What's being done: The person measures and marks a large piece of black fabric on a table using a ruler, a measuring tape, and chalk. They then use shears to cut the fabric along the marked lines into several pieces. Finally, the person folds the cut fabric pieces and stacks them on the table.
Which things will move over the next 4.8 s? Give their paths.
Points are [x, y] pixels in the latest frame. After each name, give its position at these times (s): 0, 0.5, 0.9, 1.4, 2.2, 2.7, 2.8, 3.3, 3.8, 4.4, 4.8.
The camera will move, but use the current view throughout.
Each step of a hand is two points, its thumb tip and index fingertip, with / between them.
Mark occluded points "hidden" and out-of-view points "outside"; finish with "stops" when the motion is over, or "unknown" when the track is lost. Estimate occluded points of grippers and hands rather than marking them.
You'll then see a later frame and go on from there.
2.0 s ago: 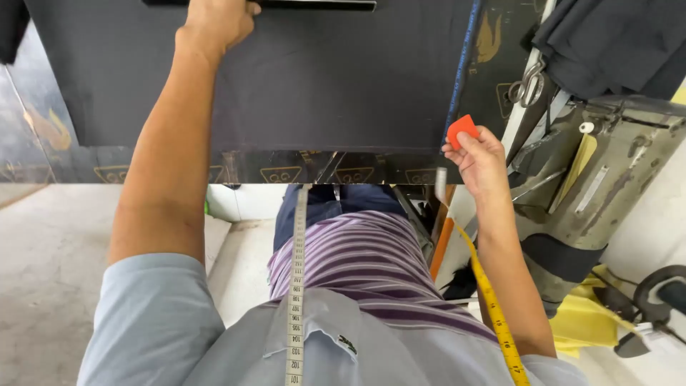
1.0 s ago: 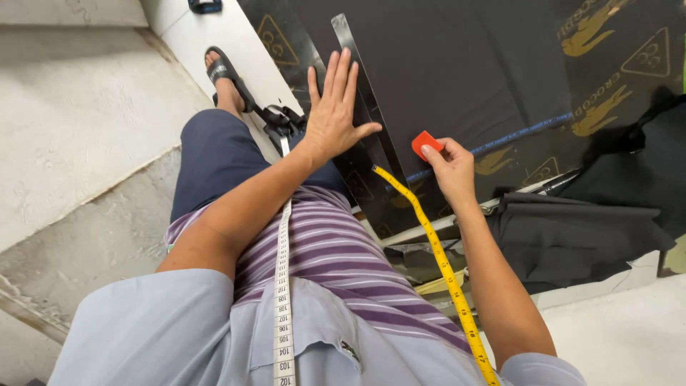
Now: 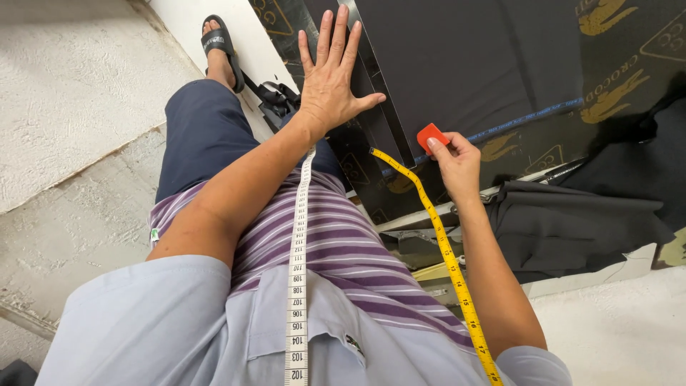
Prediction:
long metal ruler: [377, 81] [380, 82] [379, 81] [371, 73] [372, 76] outside outside outside outside outside outside
orange tailor's chalk: [431, 137] [434, 139] [426, 152] [392, 82] [427, 183] [416, 119] [415, 113] [398, 63] [373, 32] [373, 35] outside
left hand: [389, 97]/[359, 23] [391, 103]/[357, 23] [391, 102]/[355, 21] [388, 102]/[353, 16] [386, 99]/[350, 17] [345, 17]/outside outside outside unknown
right hand: [431, 141]/[429, 141] [435, 142]/[432, 143] [424, 158]/[428, 159] [393, 84]/[404, 94] [425, 172]/[435, 179] [418, 124]/[418, 128] [416, 116]/[417, 119] [397, 69]/[397, 70] [371, 35]/[373, 39] [370, 34]/[371, 40] outside

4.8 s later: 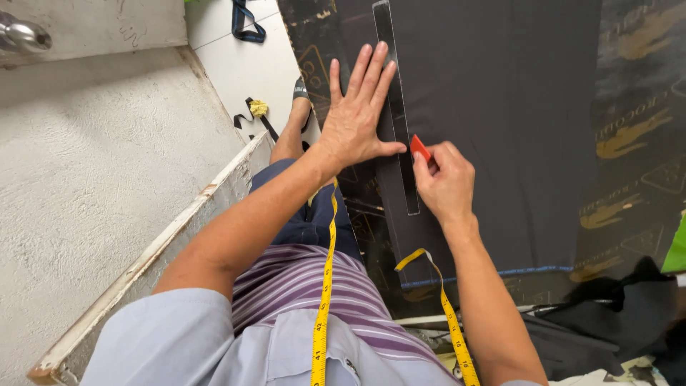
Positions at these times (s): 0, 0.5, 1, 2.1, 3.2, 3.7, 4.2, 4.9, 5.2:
long metal ruler: [398, 109] [394, 105] [421, 176] [507, 260] stops
orange tailor's chalk: [419, 148] outside [411, 229] [427, 295] stops
metal tailor's shears: hidden hidden hidden [483, 321] [422, 320] [421, 315] [417, 308] [410, 295] [409, 293]
left hand: [406, 151]/[392, 61] [397, 150]/[390, 57] [401, 200]/[447, 137] [432, 186]/[450, 152] [407, 291]/[402, 295] [410, 295]/[405, 299] [407, 296]/[404, 300] [403, 298]/[401, 305] [402, 299]/[400, 306]
right hand: [421, 154]/[423, 165] outside [413, 236]/[413, 238] [466, 319]/[469, 322] [412, 352]/[420, 350] [413, 348]/[422, 346] [407, 341]/[420, 342] [398, 324]/[411, 329] [397, 320]/[409, 328]

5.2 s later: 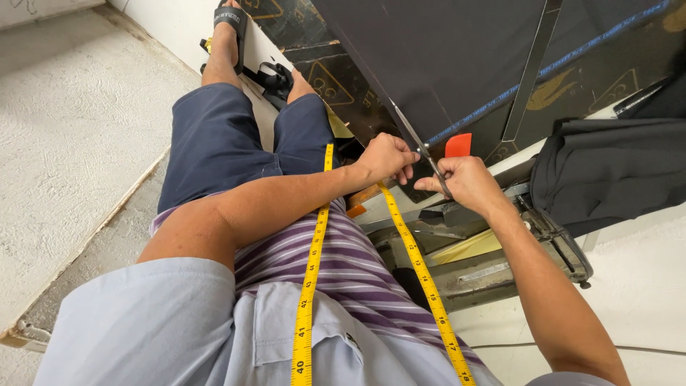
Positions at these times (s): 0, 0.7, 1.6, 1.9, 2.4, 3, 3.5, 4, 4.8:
metal tailor's shears: [423, 149] [402, 118] [376, 88] [367, 80] [349, 58] [327, 34] [301, 3] outside outside
narrow black fabric strip: hidden [384, 126] [374, 114] [373, 110] [388, 131] [385, 123] [379, 113] [370, 97] [335, 85]
left hand: [416, 160]/[416, 168] [413, 161]/[411, 171] [410, 163]/[408, 167] [409, 163]/[406, 166] [408, 163]/[407, 169] [407, 164]/[405, 172] [406, 165]/[404, 173] [408, 166]/[403, 174] [287, 43]/[279, 31]
right hand: [417, 186]/[438, 191] [407, 159]/[421, 164] [375, 133]/[398, 138] [362, 122]/[390, 131] [343, 104]/[374, 112] [322, 82]/[356, 92] [297, 58]/[335, 69] [277, 30]/[320, 44] [260, 2]/[305, 15]

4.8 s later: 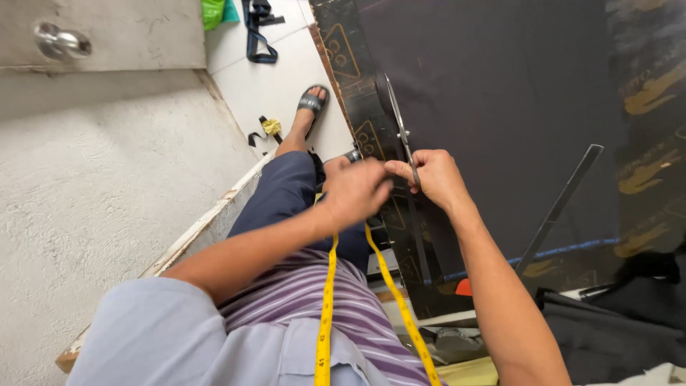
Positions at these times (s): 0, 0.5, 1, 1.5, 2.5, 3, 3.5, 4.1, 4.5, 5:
metal tailor's shears: [403, 135] [389, 99] [382, 76] [369, 47] [437, 92] [518, 255] [514, 247] [590, 189] stops
yellow and white measuring tape: [325, 332] [325, 332] [325, 332] [325, 332] [325, 332] [325, 332] [325, 332] [113, 111] [116, 46] outside
narrow black fabric strip: [416, 231] [403, 189] [397, 168] [392, 160] [295, 106] [259, 82] [259, 82] hidden hidden hidden
left hand: [392, 193]/[388, 183] [389, 111]/[383, 111] [385, 105]/[380, 107] [379, 107]/[377, 113] [268, 94]/[263, 99] [321, 80]/[324, 52] [359, 12]/[341, 5] [354, 34]/[356, 40] outside outside
right hand: [389, 168]/[411, 183] [384, 156]/[403, 169] [378, 139]/[397, 150] [370, 114]/[390, 129] [423, 145]/[452, 159] [468, 236]/[477, 276] [453, 244]/[461, 265] [315, 104]/[314, 101] [351, 102]/[325, 90] [398, 226]/[404, 211]

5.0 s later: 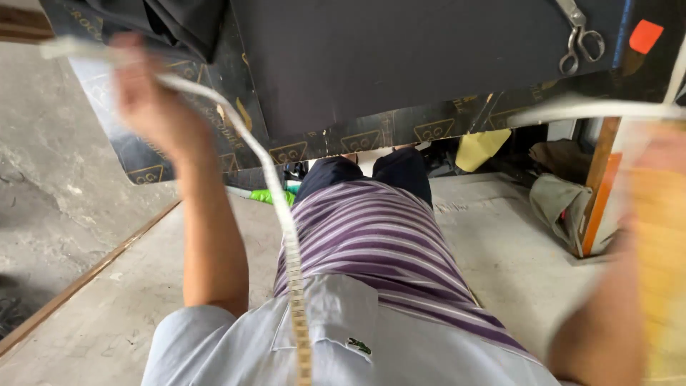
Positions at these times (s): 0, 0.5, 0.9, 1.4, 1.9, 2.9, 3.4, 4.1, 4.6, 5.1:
orange tailor's chalk: [644, 36] [644, 36] [644, 36] hidden hidden hidden hidden [657, 42] outside outside
yellow and white measuring tape: [294, 268] [659, 268] [434, 254] [443, 271] [446, 272] [449, 274] [454, 276] [644, 142] stops
left hand: [134, 65]/[130, 52] [124, 107]/[116, 99] [366, 93]/[376, 95] [379, 105]/[378, 88] [385, 123]/[381, 106] [385, 124]/[381, 108] [389, 124]/[385, 107] [373, 172]/[366, 163] [481, 128]/[477, 115] [474, 141]/[463, 135]
right hand: [529, 165]/[518, 155] outside [396, 139]/[384, 135] [388, 150]/[378, 156] [387, 155]/[378, 159] [385, 155]/[375, 159] [388, 158]/[380, 162] [663, 48]/outside outside outside

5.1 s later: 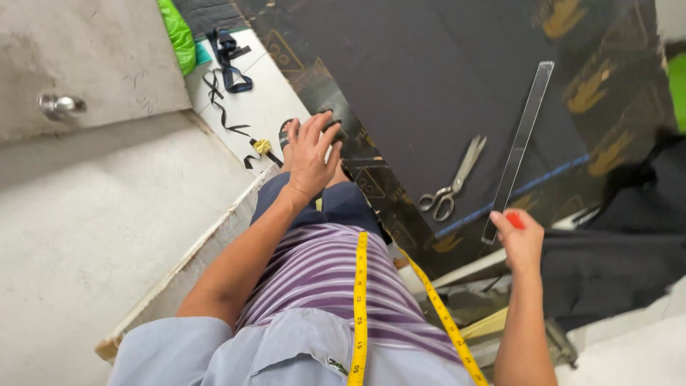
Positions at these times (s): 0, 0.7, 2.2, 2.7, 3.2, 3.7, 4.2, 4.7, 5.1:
long metal ruler: [519, 150] [362, 85] [357, 66] [354, 62] [352, 61] [358, 62] [357, 72] [350, 78] hidden
orange tailor's chalk: [516, 220] [435, 142] [416, 140] [393, 102] outside [442, 165] [365, 118] [360, 118] [455, 201]
left hand: [340, 141]/[340, 125] [381, 97]/[353, 47] [379, 91]/[339, 32] [378, 90]/[337, 30] [371, 88]/[335, 30] [366, 81]/[354, 37] [343, 66]/[353, 57] [333, 68]/[345, 63] [444, 143]/[463, 125]
right hand: [493, 214]/[500, 215] [423, 143]/[419, 145] [418, 143]/[417, 143] [393, 104]/[398, 111] outside [444, 169]/[450, 176] [367, 125]/[372, 126] [361, 127]/[368, 127] [451, 204]/[453, 210]

